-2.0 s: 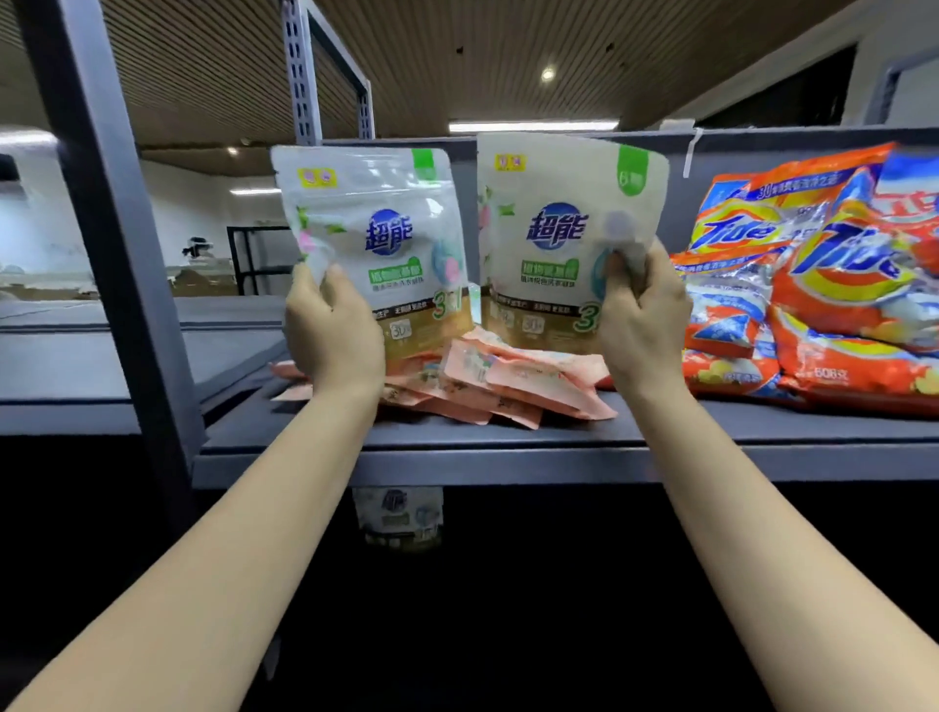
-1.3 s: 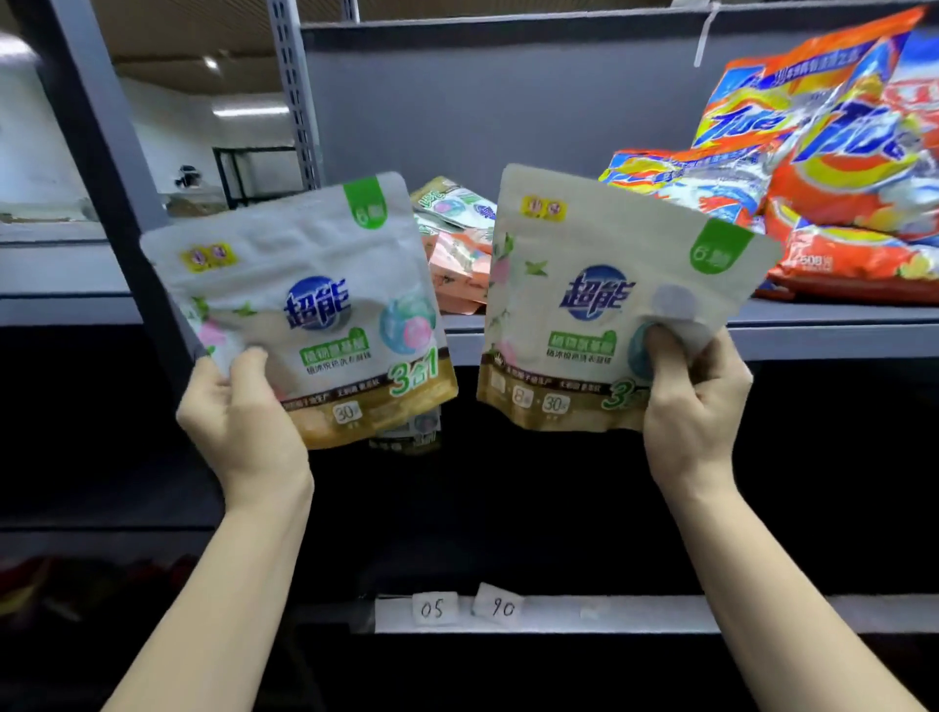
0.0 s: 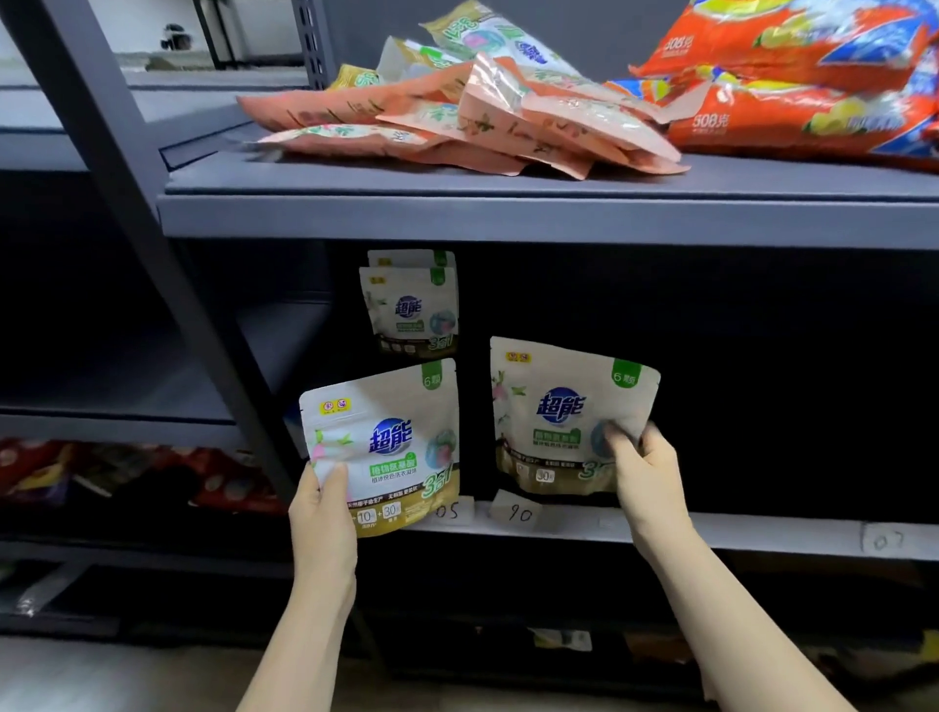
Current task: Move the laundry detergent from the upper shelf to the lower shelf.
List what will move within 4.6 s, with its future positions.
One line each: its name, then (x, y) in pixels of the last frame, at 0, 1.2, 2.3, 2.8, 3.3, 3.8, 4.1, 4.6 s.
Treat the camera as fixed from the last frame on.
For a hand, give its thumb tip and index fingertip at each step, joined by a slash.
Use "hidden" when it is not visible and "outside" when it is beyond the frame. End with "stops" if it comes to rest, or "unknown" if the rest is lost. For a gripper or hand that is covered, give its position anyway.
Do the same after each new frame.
white and green detergent pouch: (386, 448) (392, 398) (406, 342) (402, 338) stops
white and green detergent pouch: (566, 418) (404, 319) (403, 294) (403, 294) hidden hidden hidden hidden
left hand: (340, 466)/(355, 442) (350, 405)/(352, 388) (391, 352)/(368, 340) (389, 365)/(383, 356) (472, 319)/(471, 332) outside outside (413, 38)/(418, 54)
right hand: (604, 422)/(603, 407) (435, 324)/(442, 325) (442, 353)/(461, 344) (476, 377)/(481, 350) (541, 345)/(528, 311) outside outside (547, 40)/(582, 59)

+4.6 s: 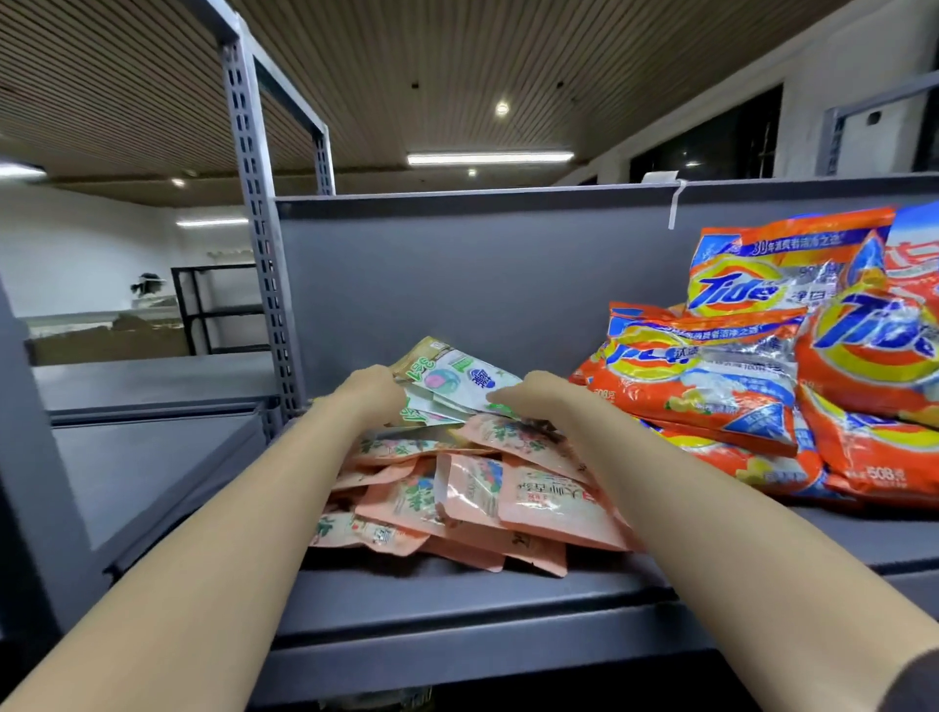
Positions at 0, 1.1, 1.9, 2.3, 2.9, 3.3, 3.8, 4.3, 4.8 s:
white and green detergent pouch: (462, 379) (534, 355) (544, 325) (583, 318) (642, 458) outside outside outside (385, 702)
white and green detergent pouch: hidden (396, 413) (389, 321) (370, 338) (277, 457) outside outside outside outside
left hand: (381, 394)/(386, 407) (388, 381)/(406, 378) (342, 284)/(348, 310) (297, 297)/(311, 323) (129, 477)/(163, 494) outside outside outside outside
right hand: (496, 392)/(525, 392) (534, 347)/(542, 338) (554, 318)/(550, 319) (592, 317)/(586, 326) (685, 478)/(693, 460) outside outside outside (425, 694)/(451, 668)

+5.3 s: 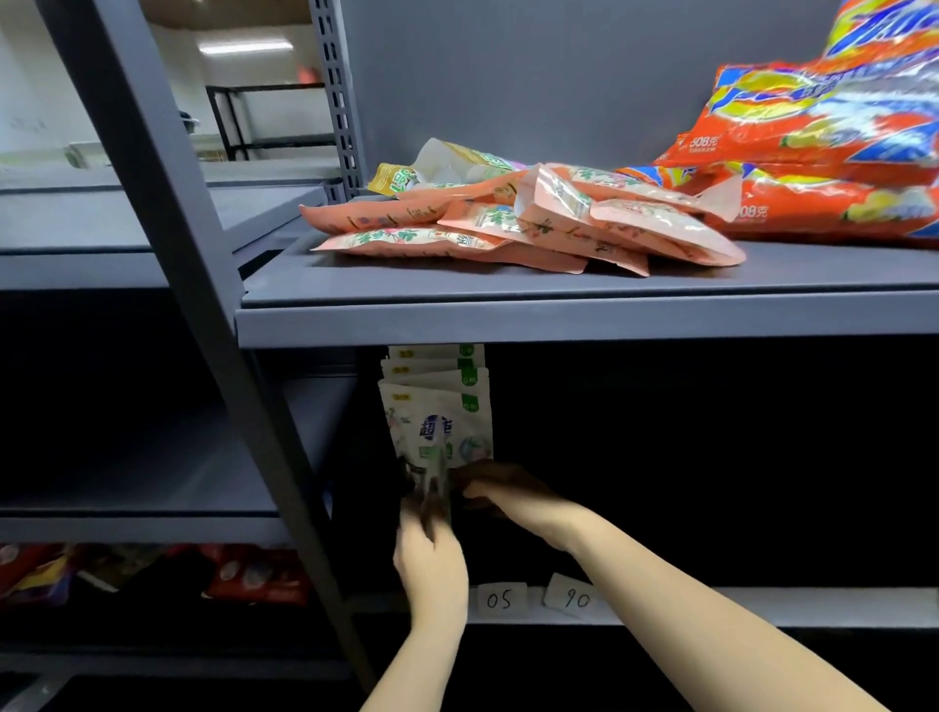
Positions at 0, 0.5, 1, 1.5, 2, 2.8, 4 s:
white and green detergent pouch: (434, 477) (461, 485) (435, 463) (442, 456) (443, 458) (467, 472) (467, 472)
left hand: (429, 496)/(428, 485) (447, 504)/(422, 459) (428, 488)/(390, 465) (433, 477)/(400, 456) (423, 477)/(385, 463) (552, 346)/(519, 380) (457, 141)/(448, 158)
right hand: (464, 481)/(448, 479) (500, 464)/(493, 468) (467, 471)/(472, 450) (474, 462)/(483, 438) (507, 474)/(513, 445) (670, 415)/(634, 393) (548, 177)/(596, 180)

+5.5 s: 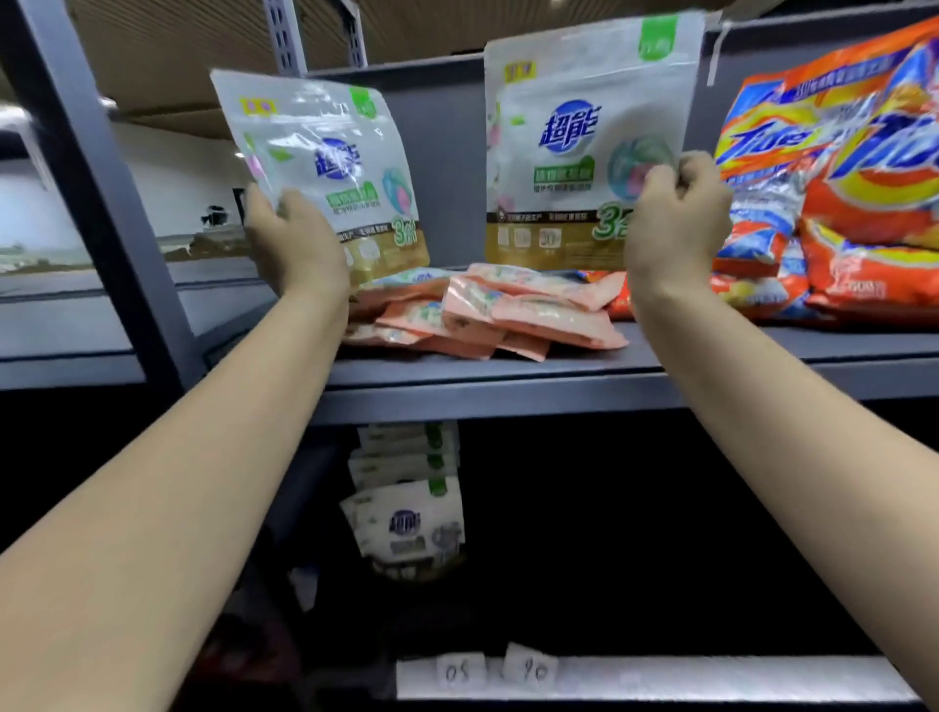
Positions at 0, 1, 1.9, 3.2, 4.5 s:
white and green detergent pouch: (584, 147) (495, 553) (406, 508) (396, 498) (396, 498)
white and green detergent pouch: (330, 183) (285, 517) (387, 592) (407, 557) (404, 557)
left hand: (284, 203)/(289, 177) (207, 573)/(230, 552) (324, 588)/(336, 571) (395, 577)/(358, 553) (354, 285)/(354, 310)
right hand: (657, 178)/(656, 191) (548, 555)/(556, 524) (449, 561)/(463, 539) (441, 569)/(463, 548) (521, 302)/(517, 306)

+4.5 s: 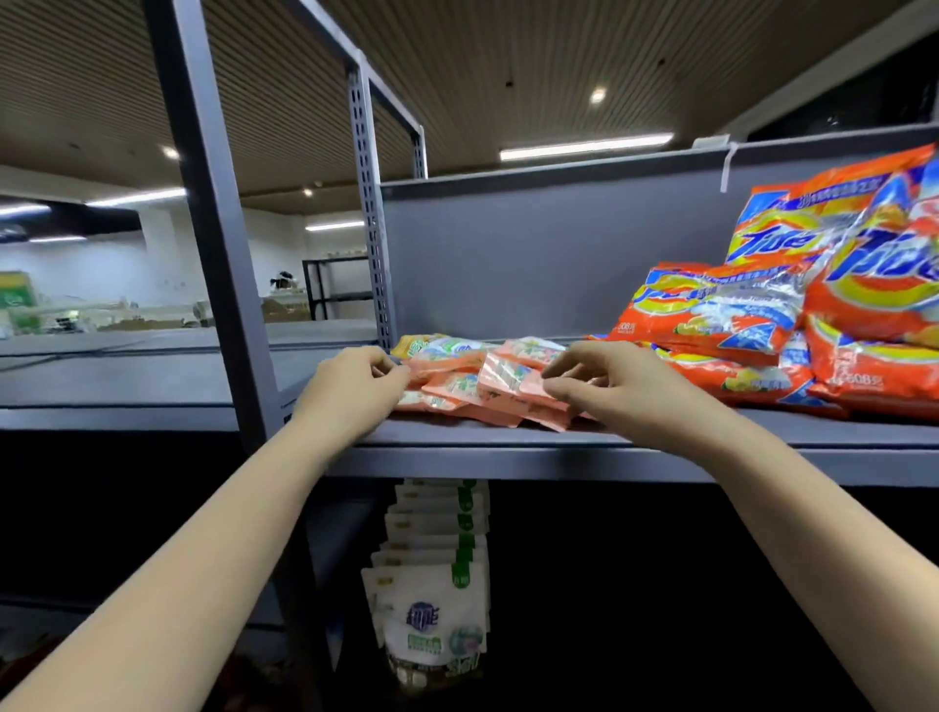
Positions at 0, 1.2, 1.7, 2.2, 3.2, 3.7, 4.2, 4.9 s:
white and green detergent pouch: hidden (508, 339) (501, 344) (508, 339) (511, 309) (551, 235) (578, 355) (519, 639)
white and green detergent pouch: (437, 348) (439, 345) (408, 363) (403, 369) (417, 304) (383, 260) (366, 338) (355, 606)
left hand: (408, 362)/(407, 381) (439, 335)/(413, 347) (400, 351)/(371, 329) (423, 346)/(404, 357) (391, 310)/(395, 316) (349, 288)/(358, 295) (326, 369)/(341, 375) (305, 607)/(308, 623)
right hand: (541, 383)/(538, 386) (533, 348)/(564, 354) (534, 353)/(560, 355) (551, 347)/(555, 343) (532, 311)/(533, 307) (588, 236)/(584, 229) (626, 352)/(612, 354) (549, 615)/(551, 625)

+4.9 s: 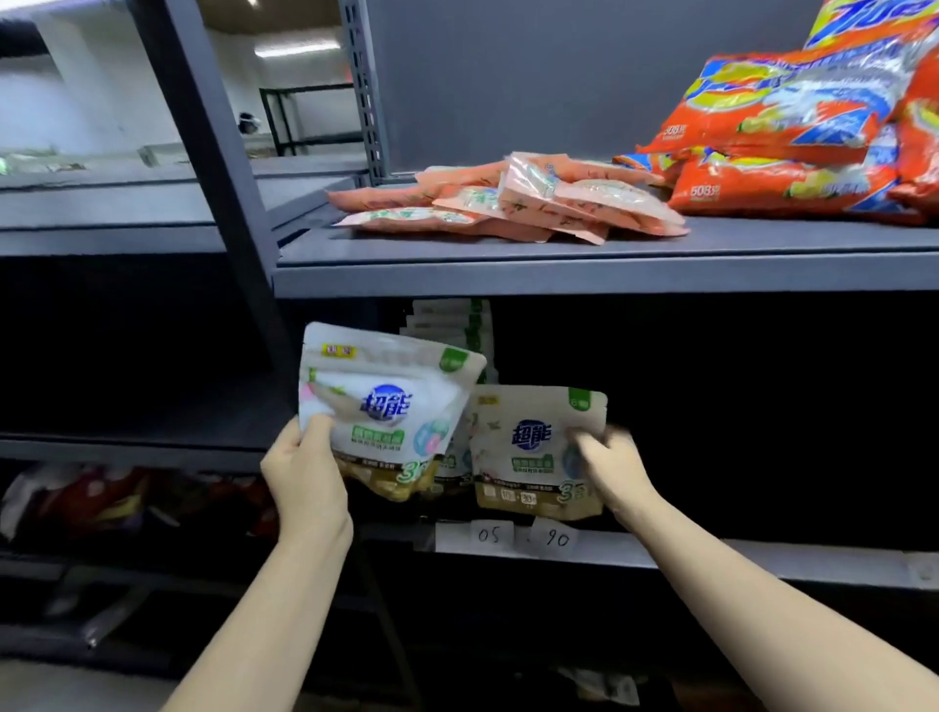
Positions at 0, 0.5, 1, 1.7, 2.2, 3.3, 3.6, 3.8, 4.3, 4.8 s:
white and green detergent pouch: (537, 449) (473, 444) (434, 420) (438, 401) (438, 401) (438, 401) hidden hidden hidden hidden
white and green detergent pouch: (386, 411) (404, 485) (423, 486) (434, 476) (441, 459) stops
left hand: (329, 423)/(334, 436) (364, 495)/(370, 479) (386, 490)/(398, 473) (397, 509)/(407, 498) (425, 492)/(407, 463) (429, 475)/(417, 479) (482, 437)/(467, 445) (503, 343)/(492, 353) (472, 132)/(462, 122) (495, 177)/(496, 183)
right hand: (564, 431)/(564, 440) (484, 455)/(493, 453) (485, 449)/(479, 443) (465, 515)/(472, 485) (472, 489)/(478, 462) (514, 471)/(523, 442) (550, 444)/(541, 407) (585, 363)/(575, 344) (633, 146)/(632, 152) (635, 175)/(623, 179)

